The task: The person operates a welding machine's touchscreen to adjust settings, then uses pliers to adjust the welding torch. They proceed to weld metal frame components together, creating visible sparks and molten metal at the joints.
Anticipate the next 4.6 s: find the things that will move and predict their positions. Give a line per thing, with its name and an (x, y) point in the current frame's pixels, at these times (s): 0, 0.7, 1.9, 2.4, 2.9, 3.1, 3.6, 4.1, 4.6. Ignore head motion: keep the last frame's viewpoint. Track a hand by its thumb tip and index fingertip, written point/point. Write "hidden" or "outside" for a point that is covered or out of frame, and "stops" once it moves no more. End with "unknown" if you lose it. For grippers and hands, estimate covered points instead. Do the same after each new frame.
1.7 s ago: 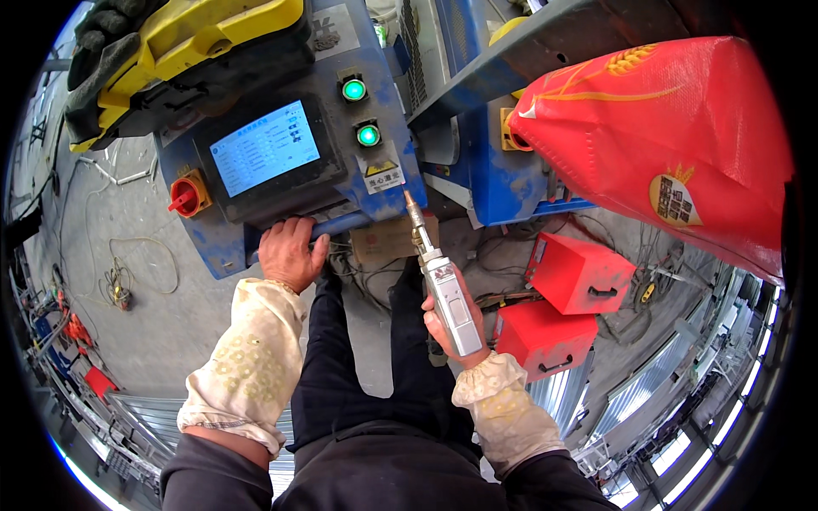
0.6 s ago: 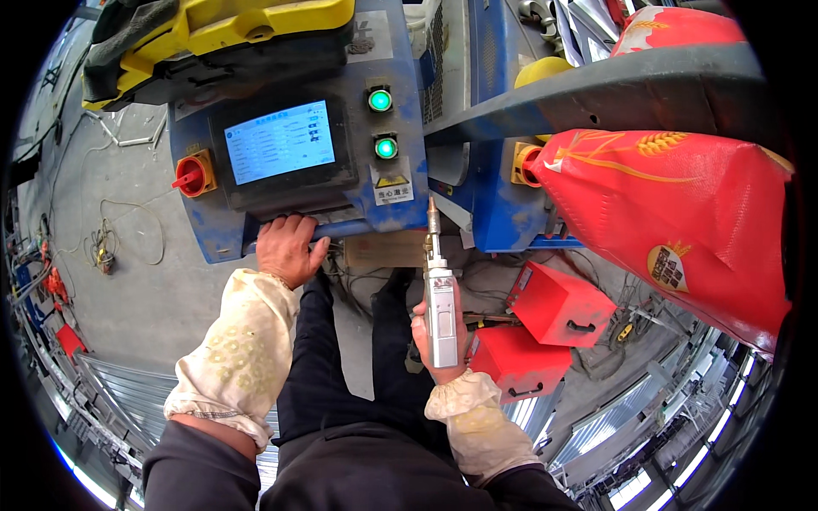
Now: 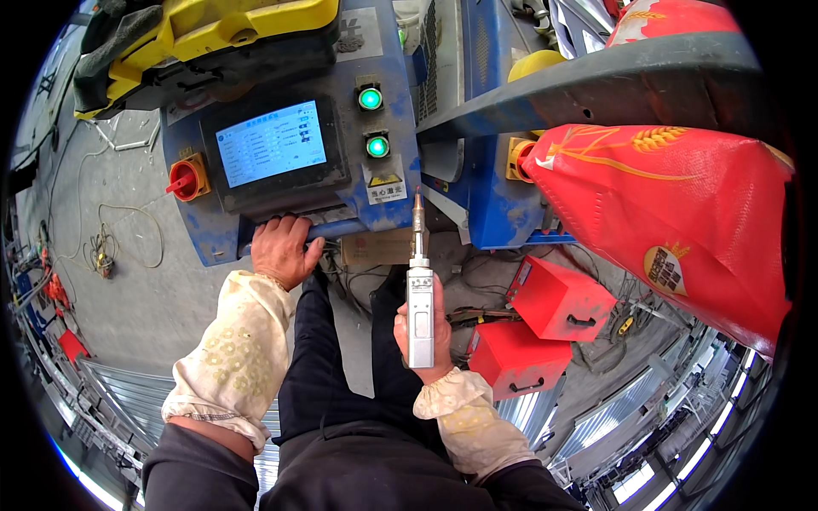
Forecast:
silver handheld welding torch: (421, 304) (447, 302) (447, 294) (450, 293) (446, 330) (441, 351) (440, 395) (443, 448) (402, 478)
left hand: (320, 240)/(307, 225) (320, 240)/(306, 226) (329, 241)/(313, 228) (330, 240)/(315, 227) (332, 237)/(319, 218) (328, 262)/(315, 227) (446, 438)/(460, 395) (450, 472)/(466, 446) outside/(447, 510)
right hand: (398, 318)/(431, 278) (419, 321)/(446, 276) (420, 318)/(444, 274) (422, 317)/(446, 274) (417, 351)/(451, 305) (413, 369)/(451, 324) (407, 456)/(457, 415) (416, 497)/(477, 498) (502, 403)/(487, 398)

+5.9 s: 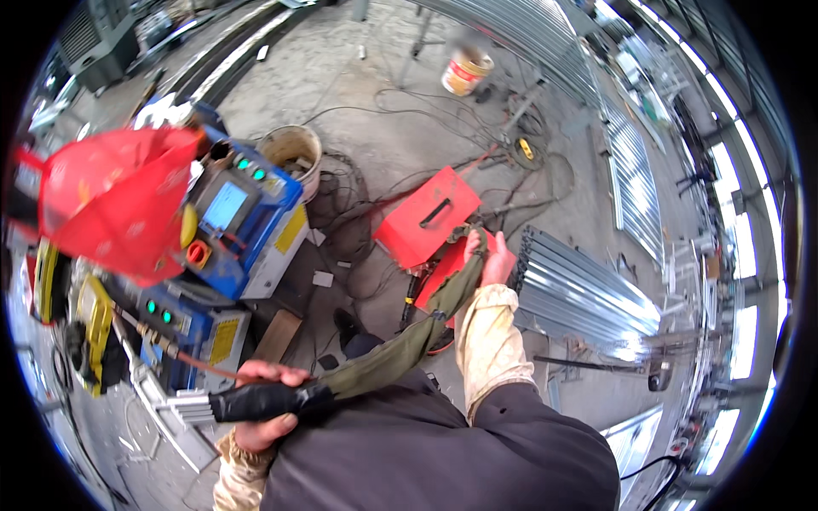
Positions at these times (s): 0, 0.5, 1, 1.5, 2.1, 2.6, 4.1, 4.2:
silver handheld welding torch: (173, 402) (143, 456) (127, 494) hidden (207, 486) (254, 491) (261, 395) (261, 393)
long-nose pliers: (229, 241) (229, 241) (229, 241) (229, 241) (229, 241) (243, 222) (219, 365) (220, 362)
olive sleeved torch cable: (396, 351) (391, 307) (316, 353) (263, 416) (248, 409) (251, 428) (296, 363) (296, 361)
left hand: (297, 423)/(270, 374) (167, 440)/(152, 379) unknown
right hand: (502, 232)/(477, 230) (429, 226)/(421, 237) (305, 331)/(307, 340) (298, 356)/(309, 360) (240, 261)/(237, 224) (259, 238)/(262, 227) (254, 357)/(254, 354) (253, 354)/(254, 352)

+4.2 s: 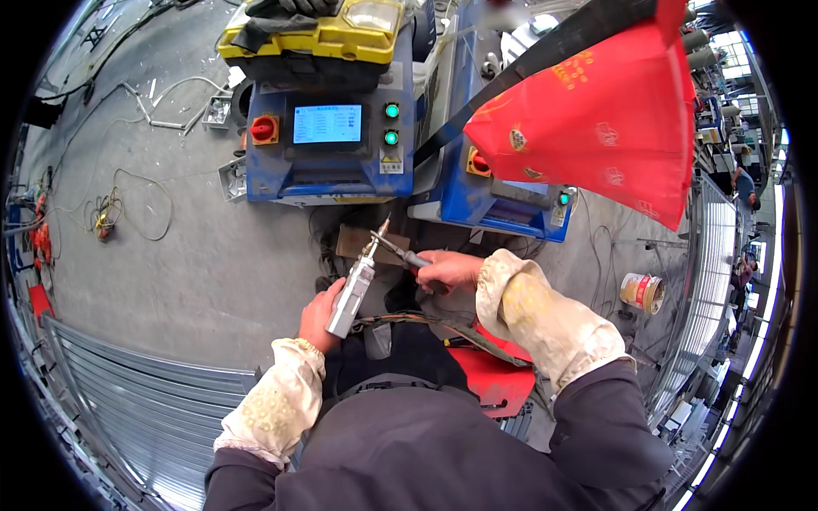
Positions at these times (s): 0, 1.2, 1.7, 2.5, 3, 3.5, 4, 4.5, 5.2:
silver handheld welding torch: (355, 289) (356, 251) (356, 248) (359, 249) (357, 248) (355, 247) (345, 251) (342, 270) (362, 299)
long-nose pliers: (409, 257) (415, 215) (417, 214) (419, 209) (418, 209) (418, 212) (412, 230) (409, 250) (434, 268)
olive sleeved torch cable: (422, 319) (418, 294) (418, 295) (419, 294) (418, 294) (416, 295) (414, 296) (406, 303) (431, 304)
left hand: (348, 311)/(342, 279) (350, 278)/(352, 247) (349, 277)/(351, 246) (352, 278)/(353, 247) (350, 277)/(352, 247) (347, 277)/(349, 247) (342, 281)/(342, 248) (340, 293)/(339, 264) (353, 309)/(342, 272)
right hand: (419, 280)/(416, 275) (419, 243)/(414, 244) (421, 239)/(412, 240) (423, 232)/(423, 238) (424, 231)/(421, 238) (419, 234)/(413, 235) (420, 262)/(407, 255) (418, 279)/(398, 258) (452, 298)/(429, 272)

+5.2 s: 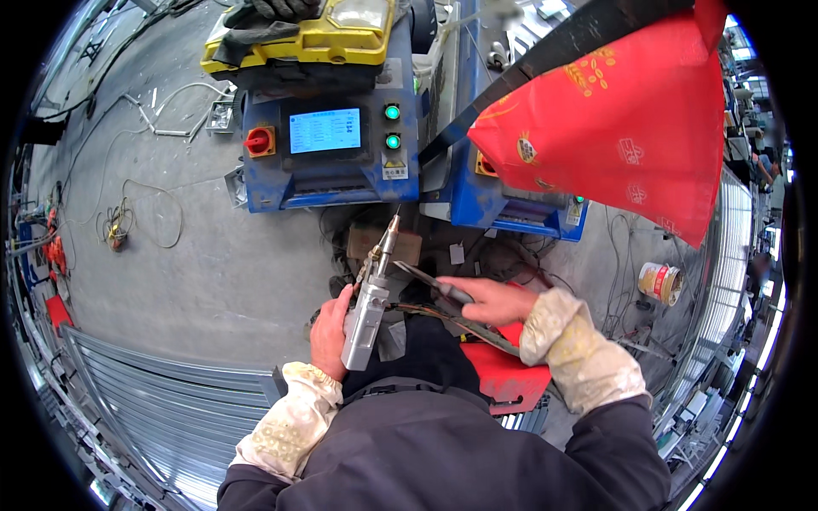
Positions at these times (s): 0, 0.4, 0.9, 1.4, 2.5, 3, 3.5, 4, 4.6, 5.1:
silver handheld welding torch: (369, 313) (403, 301) (386, 420) (474, 491) (479, 500) (477, 494) (412, 465) (372, 470) (356, 463) (355, 485)
long-nose pliers: (441, 287) (436, 303) (425, 423) (559, 451) (551, 477) (550, 478) (511, 449) (444, 452) (451, 453) (438, 452)
olive sleeved torch cable: (441, 317) hidden hidden hidden (333, 435) (335, 429) hidden hidden hidden hidden
left hand: (361, 323)/(348, 286) (375, 321)/(367, 273) (354, 425)/(374, 373) (463, 492)/(456, 456) (469, 509)/(450, 469) (469, 501)/(447, 462) (438, 448)/(450, 432) (415, 440)/(405, 434) (406, 436)/(395, 415) (399, 450)/(378, 453)
right hand: (462, 312)/(439, 283) (384, 330)/(416, 301) (370, 459)/(410, 415) (532, 465)/(533, 447) (553, 478)/(539, 464) (557, 491)/(560, 470) (520, 464)/(504, 435) (461, 457)/(468, 444) (476, 461)/(479, 438) (456, 452)/(463, 427)

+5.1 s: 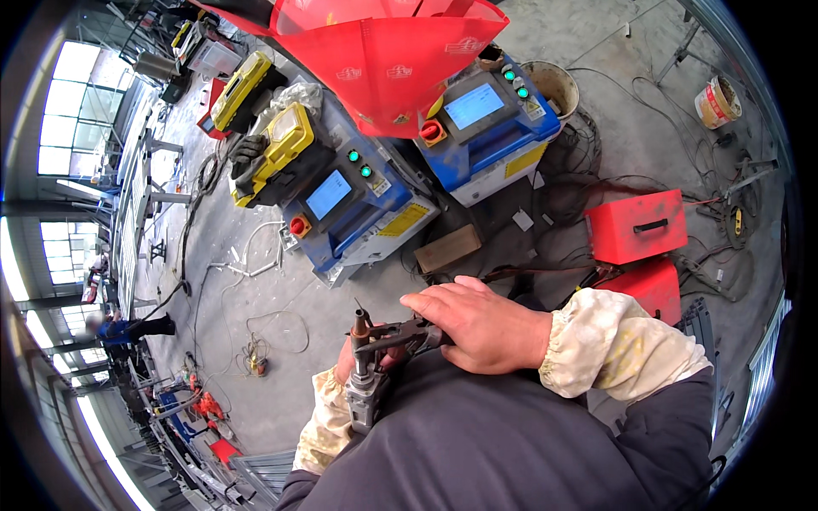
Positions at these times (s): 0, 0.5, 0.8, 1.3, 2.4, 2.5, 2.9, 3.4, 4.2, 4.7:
silver handheld welding torch: (363, 387) (365, 398) (371, 397) (370, 398) (379, 391) (374, 390) (354, 398) (354, 402) (424, 263) (408, 251)
long-nose pliers: (409, 335) (409, 350) (414, 355) (416, 368) (426, 358) (419, 355) (382, 362) (382, 366) (526, 265) (525, 208)
olive sleeved torch cable: hidden (466, 285) (449, 297) (439, 305) (428, 296) (430, 297) (447, 293) (442, 296) hidden hidden
left hand: (387, 345)/(384, 360) (388, 367)/(390, 365) (386, 367)/(397, 363) (373, 371)/(391, 373) (393, 354)/(400, 366) (392, 354)/(398, 364) (348, 358)/(377, 376) (344, 363)/(375, 379) (335, 271)/(363, 262) (337, 314)/(348, 297)
right hand: (450, 343)/(409, 300) (450, 356)/(428, 331) (457, 358)/(447, 337) (461, 382)/(450, 352) (460, 367)/(447, 340) (455, 363)/(445, 340) (430, 362)/(427, 347) (428, 366)/(421, 349) (509, 297)/(497, 240) (527, 225)/(467, 204)

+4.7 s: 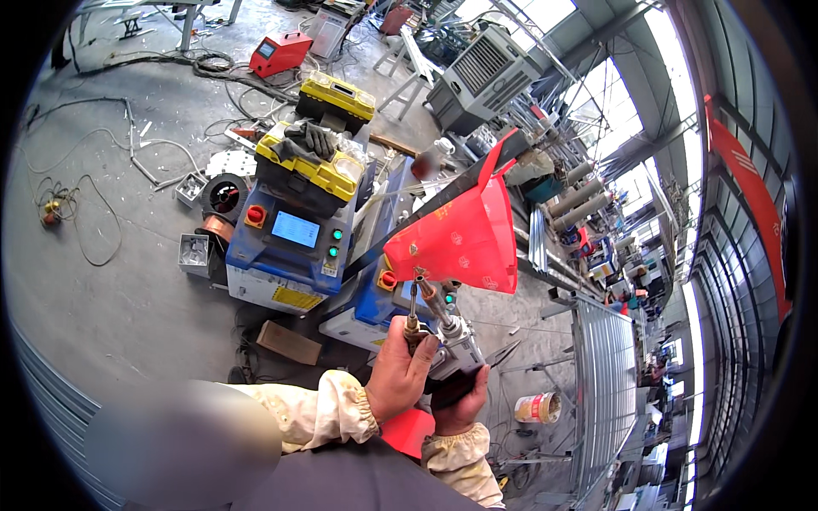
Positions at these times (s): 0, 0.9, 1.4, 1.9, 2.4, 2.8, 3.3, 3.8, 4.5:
silver handheld welding torch: (455, 340) (430, 352) (350, 384) (352, 405) (360, 401) (360, 394) (357, 399) (367, 399) (366, 405)
long-nose pliers: (493, 359) (484, 386) (371, 439) (417, 402) (387, 392) (378, 389) (382, 393) (384, 395) (389, 402)
left hand: (437, 340)/(423, 335) (424, 359)/(394, 320) (357, 367)/(373, 325) (364, 386)/(370, 348) (370, 403)/(358, 362) (377, 399)/(362, 367) (372, 398)/(367, 368) (394, 372)/(388, 350) (417, 362)/(406, 372)
right hand: (490, 365)/(462, 342) (471, 388)/(455, 368) (347, 459)/(356, 424) (394, 422)/(388, 410) (407, 410)/(395, 366) (405, 407)/(387, 363) (405, 410)/(390, 376) (406, 410)/(390, 378) (410, 416)/(395, 381)

